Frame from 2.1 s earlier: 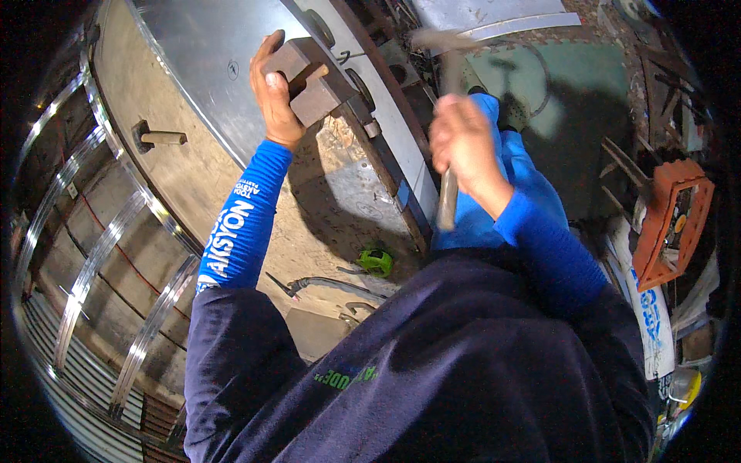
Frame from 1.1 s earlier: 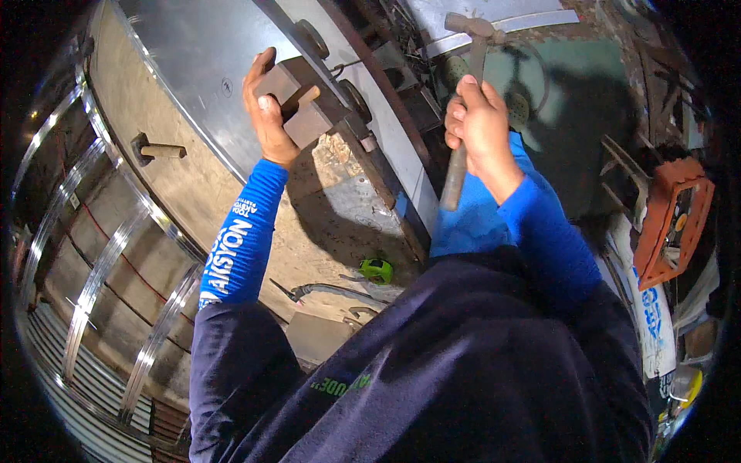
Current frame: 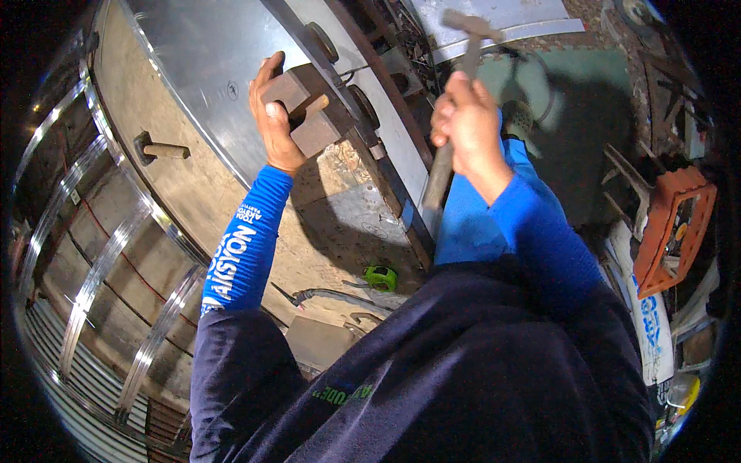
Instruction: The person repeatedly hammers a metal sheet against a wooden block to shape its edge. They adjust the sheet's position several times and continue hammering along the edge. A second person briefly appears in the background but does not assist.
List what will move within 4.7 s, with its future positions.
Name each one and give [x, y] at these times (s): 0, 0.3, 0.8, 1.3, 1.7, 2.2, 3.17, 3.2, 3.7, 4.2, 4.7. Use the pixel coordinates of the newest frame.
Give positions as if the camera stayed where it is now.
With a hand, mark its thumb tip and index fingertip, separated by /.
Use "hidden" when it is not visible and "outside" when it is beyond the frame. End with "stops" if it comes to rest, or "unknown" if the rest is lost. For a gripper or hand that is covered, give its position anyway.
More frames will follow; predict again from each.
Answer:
ball-peen hammer: [465, 81] [452, 76] [380, 102] [414, 92] [461, 111] [455, 87] [378, 82] [386, 75] [423, 46] [367, 66] [411, 40]
brown grooved block: [306, 110] [304, 110] [303, 113] [302, 111] [281, 92] [270, 67] [276, 78] [275, 78] [276, 70] [268, 70] [270, 67]
left hand: [270, 102]/[289, 69] [275, 104]/[277, 61] [275, 106]/[269, 62] [268, 105]/[279, 69] [248, 84]/[234, 72] [278, 102]/[216, 57] [311, 105]/[227, 71] [311, 106]/[227, 72] [313, 100]/[227, 65] [313, 98]/[218, 66] [313, 91]/[219, 61]
right hand: [457, 71]/[449, 91] [442, 64]/[441, 86] [366, 107]/[380, 126] [402, 94]/[411, 109] [449, 107]/[457, 121] [446, 83]/[449, 104] [390, 74]/[394, 98] [388, 74]/[392, 98] [417, 36]/[414, 63] [366, 66]/[377, 89] [402, 32]/[398, 54]

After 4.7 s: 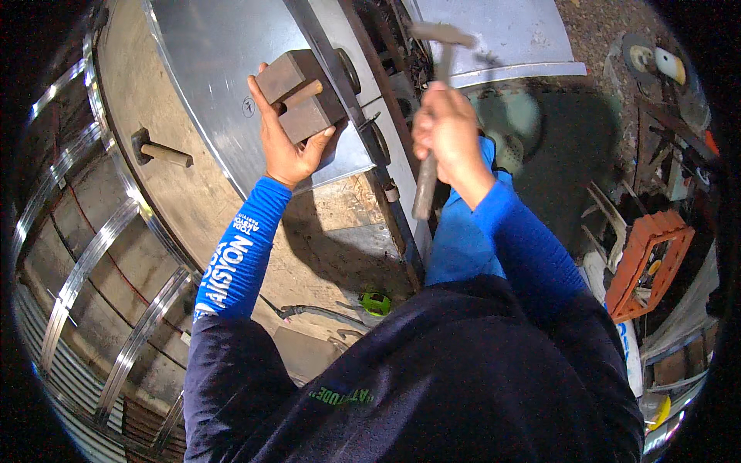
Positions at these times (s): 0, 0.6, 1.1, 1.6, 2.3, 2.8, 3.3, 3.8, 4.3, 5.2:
ball-peen hammer: [440, 93] [438, 75] [392, 88] [382, 85] [517, 197] [512, 191] [479, 168] [456, 142] [401, 156] [454, 122]
brown grooved block: [299, 96] [295, 95] [293, 90] [286, 87] [320, 135] [302, 121] [293, 96] [300, 111] stops
large shiny metal sheet with folded edges: [227, 63] [227, 63] [227, 63] [227, 63] [227, 63] [241, 80] [246, 97] stops
left hand: [339, 129]/[245, 79] [334, 127]/[247, 82] [328, 120]/[272, 83] [326, 121]/[277, 85] [354, 169]/[300, 130] [336, 151]/[268, 106] [319, 134]/[292, 102] [313, 163]/[250, 94] [321, 153]/[250, 94] [324, 148]/[248, 92]
right hand: [433, 83]/[426, 104] [432, 64]/[425, 86] [382, 72]/[383, 97] [372, 84]/[387, 108] [513, 187]/[509, 205] [505, 182]/[505, 201] [474, 159]/[474, 181] [456, 126]/[449, 155] [394, 158]/[398, 179] [452, 111]/[437, 133]

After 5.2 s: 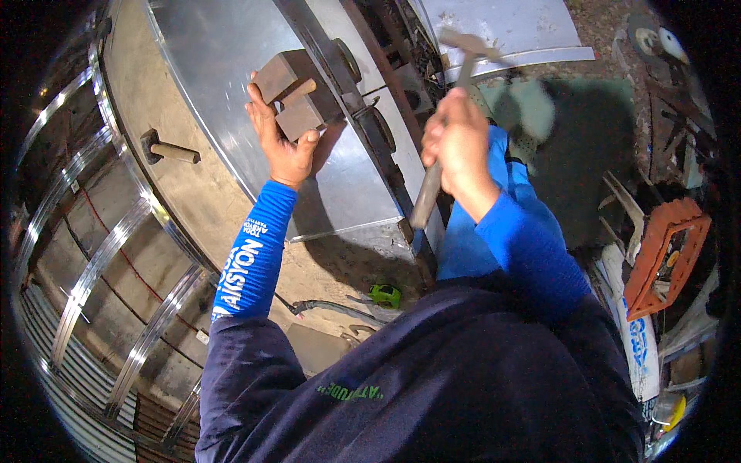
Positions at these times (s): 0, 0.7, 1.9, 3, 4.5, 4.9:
ball-peen hammer: [456, 102] [432, 95] [442, 99] [411, 83] [444, 47] [408, 45]
brown grooved block: [295, 95] [295, 92] [290, 97] [298, 78] [294, 69] [292, 68]
left hand: [323, 133]/[247, 84] [323, 131]/[246, 84] [310, 136]/[241, 84] [337, 115]/[254, 60] [331, 102]/[251, 56] [323, 99]/[265, 68]
right hand: [454, 90]/[439, 114] [419, 85]/[413, 113] [437, 89]/[432, 114] [409, 77]/[419, 108] [427, 37]/[422, 56] [386, 36]/[393, 70]

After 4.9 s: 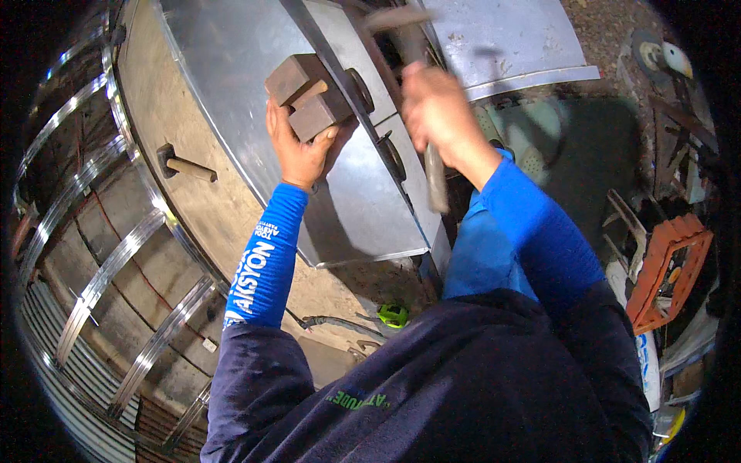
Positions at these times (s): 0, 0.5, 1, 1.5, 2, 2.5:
ball-peen hammer: [419, 81] [392, 87] [438, 152] [429, 179] [442, 207] [508, 139]
brown grooved block: [308, 96] [302, 91] [299, 89] [327, 129] [316, 108] [319, 112]
large shiny metal sheet with folded edges: [257, 104] [257, 104] [257, 104] [280, 136] [297, 144] [293, 149]
left hand: [338, 129]/[281, 95] [332, 124]/[281, 100] [327, 123]/[278, 98] [362, 163]/[305, 125] [356, 144]/[279, 92] [354, 145]/[287, 92]
right hand: [399, 71]/[405, 105] [381, 82]/[394, 109] [395, 174]/[429, 159] [406, 213]/[424, 197] [420, 238]/[439, 224] [505, 126]/[488, 131]

